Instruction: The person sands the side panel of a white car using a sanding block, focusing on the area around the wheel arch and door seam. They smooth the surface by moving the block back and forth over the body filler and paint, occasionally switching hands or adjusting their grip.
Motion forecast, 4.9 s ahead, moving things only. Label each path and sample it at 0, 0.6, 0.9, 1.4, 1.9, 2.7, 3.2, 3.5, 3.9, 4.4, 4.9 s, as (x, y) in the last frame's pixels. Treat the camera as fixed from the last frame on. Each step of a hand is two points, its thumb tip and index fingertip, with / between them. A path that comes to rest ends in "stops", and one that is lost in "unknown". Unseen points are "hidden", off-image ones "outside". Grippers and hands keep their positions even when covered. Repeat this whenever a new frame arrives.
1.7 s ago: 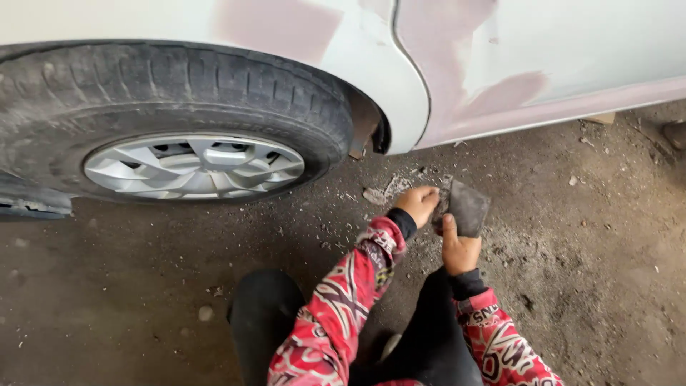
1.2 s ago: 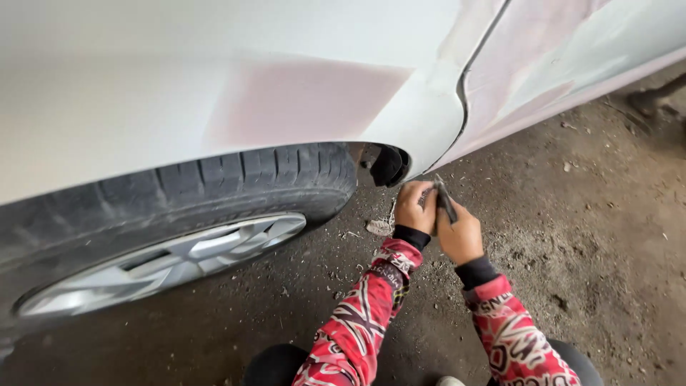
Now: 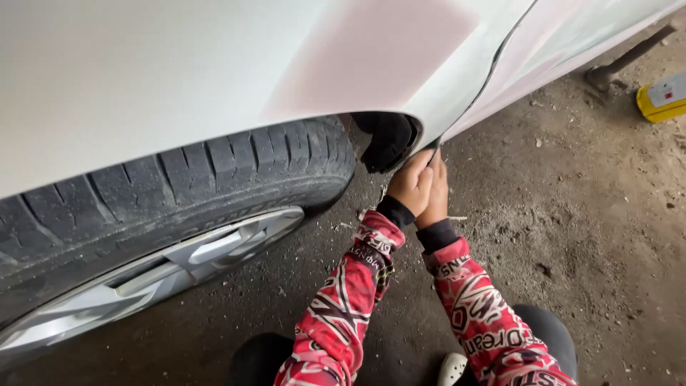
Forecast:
flat metal putty blade: (434, 157) (435, 164) (440, 162) (453, 128) (460, 121) (469, 117) (467, 111) (469, 122) (471, 114) (454, 133) (469, 119)
left hand: (428, 169)/(432, 150) (424, 179)/(426, 162) (432, 177)/(439, 153) (445, 158)/(449, 133) (451, 146)/(460, 113) (458, 145)/(467, 109) (460, 136)/(466, 96) (461, 144)/(468, 106) (460, 139)/(467, 100) (454, 145)/(458, 117) (460, 139)/(465, 106)
right hand: (413, 178)/(430, 152) (419, 181)/(431, 157) (428, 183)/(444, 154) (442, 159)/(470, 118) (445, 161)/(470, 115) (456, 144)/(487, 91) (451, 148)/(478, 92) (453, 157)/(476, 110) (455, 150)/(480, 101) (450, 152)/(466, 116) (450, 137)/(468, 100)

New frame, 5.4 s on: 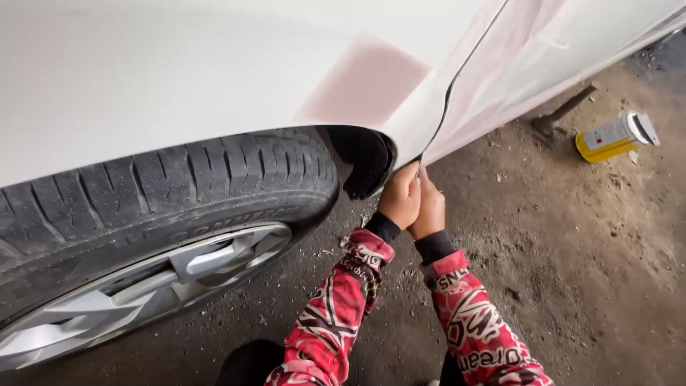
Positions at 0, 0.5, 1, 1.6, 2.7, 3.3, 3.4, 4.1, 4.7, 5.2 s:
flat metal putty blade: (419, 167) (428, 160) (389, 196) (382, 196) (388, 196) (389, 190) (393, 196) (385, 179) (393, 188) (488, 134)
worn piece of sandpaper: hidden hidden hidden (386, 182) hidden hidden hidden hidden (388, 162) (493, 91)
left hand: (419, 173)/(422, 153) (419, 178)/(419, 158) (390, 201)/(389, 189) (386, 202)/(381, 187) (386, 200)/(385, 190) (388, 198)/(389, 189) (390, 199)/(391, 186) (385, 198)/(390, 162) (393, 241)/(394, 173) (530, 182)/(492, 107)
right hand: (412, 180)/(425, 152) (411, 178)/(424, 153) (376, 204)/(383, 190) (371, 208)/(379, 193) (374, 208)/(385, 195) (376, 210)/(387, 194) (375, 208)/(389, 187) (374, 202)/(394, 163) (376, 217)/(406, 170) (440, 182)/(490, 121)

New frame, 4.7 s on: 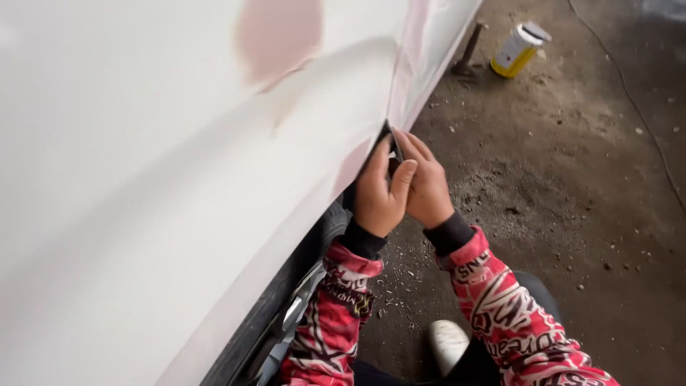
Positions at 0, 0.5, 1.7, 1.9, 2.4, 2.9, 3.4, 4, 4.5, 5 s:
flat metal putty blade: (397, 147) (428, 94) (405, 100) (409, 111) (417, 115) (421, 96) (422, 84) (421, 14) outside outside
worn piece of sandpaper: (387, 135) (419, 73) hidden hidden hidden hidden hidden hidden hidden hidden
left hand: (412, 170)/(392, 140) (458, 105)/(422, 81) (412, 102)/(407, 101) (412, 115)/(405, 113) (443, 87)/(429, 83) (429, 222)/(416, 209) (434, 273)/(423, 269) (415, 223)/(405, 218) (435, 200)/(424, 201) outside/(404, 8)
right hand: (396, 168)/(398, 135) (418, 131)/(426, 87) (410, 111)/(407, 95) (411, 117)/(409, 104) (420, 120)/(417, 104) (425, 104)/(423, 89) (427, 94)/(425, 80) (425, 27)/(422, 7) outside outside

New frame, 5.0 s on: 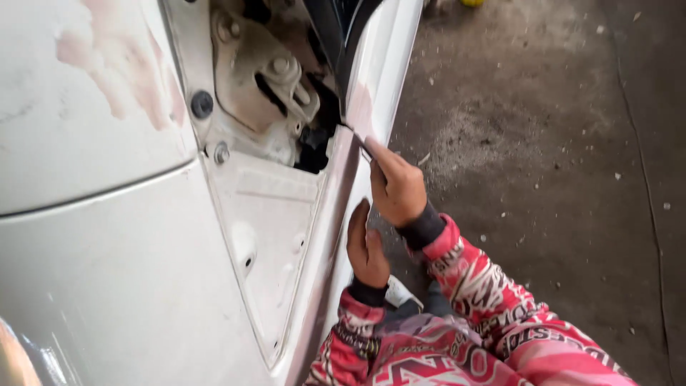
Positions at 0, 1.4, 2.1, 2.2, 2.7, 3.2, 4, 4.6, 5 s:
flat metal putty blade: (366, 149) (412, 227) (419, 239) (404, 237) (341, 220) (324, 229) (358, 240) (402, 239) (404, 248)
worn piece of sandpaper: hidden (376, 225) (390, 229) (373, 233) (334, 225) (341, 234) (353, 247) (382, 251) (377, 254)
left hand: (372, 228)/(366, 204) (370, 239)/(368, 221) (392, 243)/(385, 229) (377, 240)/(364, 225) (339, 242)/(328, 207) (339, 262)/(322, 225) (343, 256)/(349, 236) (372, 252)/(383, 249) (365, 239)/(374, 236)
right hand: (375, 168)/(369, 147) (415, 232)/(408, 214) (419, 242)/(403, 217) (399, 247)/(386, 224) (340, 227)/(326, 201) (332, 252)/(314, 211) (361, 254)/(346, 230) (411, 230)/(406, 223) (410, 254)/(397, 238)

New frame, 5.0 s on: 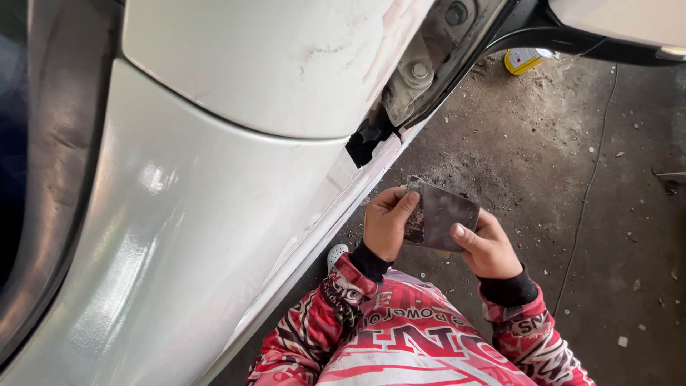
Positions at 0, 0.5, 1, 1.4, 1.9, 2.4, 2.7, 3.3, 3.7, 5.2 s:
flat metal putty blade: (447, 219) (441, 202) (457, 210) (452, 223) (428, 188) (417, 179) (417, 176) (432, 192) (461, 221) (403, 208)
worn piece of sandpaper: (414, 213) (414, 200) (411, 195) (436, 209) (413, 198) (414, 183) (415, 170) (415, 182) (440, 204) (398, 225)
left hand: (413, 195)/(418, 198) (412, 197)/(413, 191) (416, 198)/(416, 199) (415, 203)/(421, 196) (415, 206)/(408, 175) (430, 209)/(413, 166) (423, 199)/(415, 162) (412, 202)/(403, 172) (413, 195)/(419, 195) (385, 192)/(395, 188)
right hand: (455, 225)/(443, 208) (442, 256)/(456, 186) (451, 220)/(450, 208) (456, 222)/(445, 216) (430, 203)/(438, 184) (415, 203)/(420, 166) (408, 205)/(422, 164) (434, 210)/(442, 186) (484, 215)/(466, 207) (401, 192)/(404, 174)

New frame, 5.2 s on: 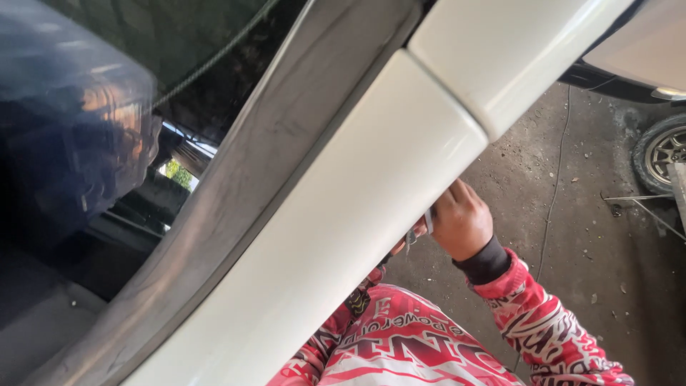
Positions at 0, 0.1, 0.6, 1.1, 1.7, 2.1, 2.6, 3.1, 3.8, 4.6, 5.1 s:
flat metal putty blade: (429, 220) (428, 219) (411, 182) (417, 188) (414, 177) (430, 176) (426, 183) (414, 181) (418, 187) (477, 229) (496, 228)
worn piece of sandpaper: (412, 236) (409, 237) (378, 239) (385, 242) (379, 239) (400, 229) (400, 233) (383, 246) (390, 247) (454, 249) (463, 208)
left hand: (402, 202)/(411, 199) (402, 202)/(412, 203) (385, 203)/(393, 200) (390, 204)/(406, 194) (383, 200)/(397, 190) (405, 200)/(419, 179) (407, 205)/(416, 184) (388, 203)/(403, 203) (395, 209)/(408, 193) (448, 221)/(436, 171) (461, 184)/(455, 139)
right hand: (429, 203)/(434, 186) (426, 208)/(431, 185) (426, 201)/(437, 161) (429, 206)/(442, 162) (426, 203)/(441, 159) (434, 190)/(436, 159) (431, 211)/(446, 169) (429, 204)/(447, 167) (429, 214)/(439, 171) (474, 247)/(470, 239) (487, 243)/(478, 239)

